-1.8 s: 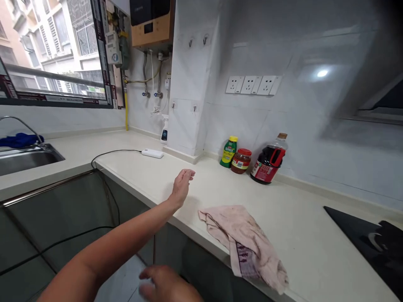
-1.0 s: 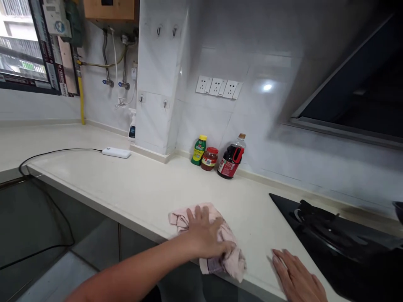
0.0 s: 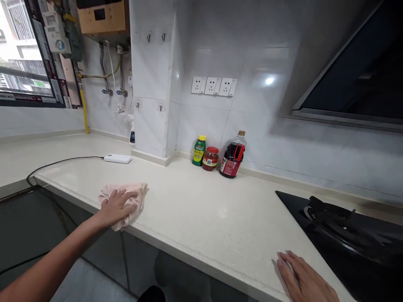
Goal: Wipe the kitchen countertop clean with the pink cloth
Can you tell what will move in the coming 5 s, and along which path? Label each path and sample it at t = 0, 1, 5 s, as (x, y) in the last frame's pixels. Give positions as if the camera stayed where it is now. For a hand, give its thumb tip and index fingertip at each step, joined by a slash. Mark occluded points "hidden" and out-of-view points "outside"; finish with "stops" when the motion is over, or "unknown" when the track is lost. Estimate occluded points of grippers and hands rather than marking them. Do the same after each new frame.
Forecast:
pink cloth: (240, 259) (262, 269) (269, 280)
right hand: (281, 269)/(278, 256) (308, 265)/(301, 258) outside

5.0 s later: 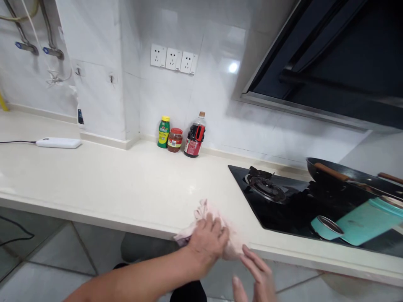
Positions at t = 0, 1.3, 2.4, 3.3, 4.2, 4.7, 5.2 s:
pink cloth: (210, 232) (265, 247) (238, 219) (184, 227) (213, 179) (160, 164) (143, 156)
left hand: (219, 253)/(222, 239) (154, 206)/(154, 196) (153, 207)/(154, 199) (149, 200)/(150, 192) (117, 172)/(119, 170) (111, 168)/(114, 166) (99, 154)/(101, 151)
right hand: (230, 271)/(235, 250) (267, 255)/(270, 244) (240, 206)/(239, 199) (180, 225)/(174, 208) (206, 172)/(210, 173) (152, 160)/(156, 155) (132, 154)/(138, 149)

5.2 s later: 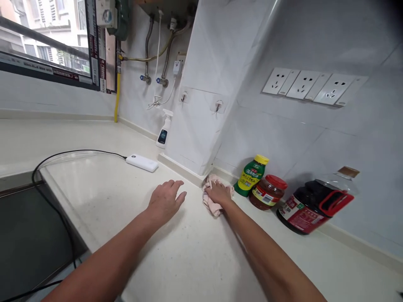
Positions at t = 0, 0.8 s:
pink cloth: (217, 195) (271, 250)
left hand: (182, 192)/(183, 186) (175, 190)/(173, 193)
right hand: (205, 188)/(210, 183) (265, 235)/(266, 224)

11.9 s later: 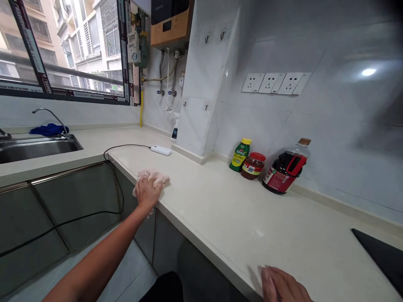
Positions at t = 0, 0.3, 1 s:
pink cloth: (150, 188) (184, 210) (177, 204)
left hand: (160, 183)/(156, 176) (195, 221)/(194, 208) (169, 180)/(171, 179)

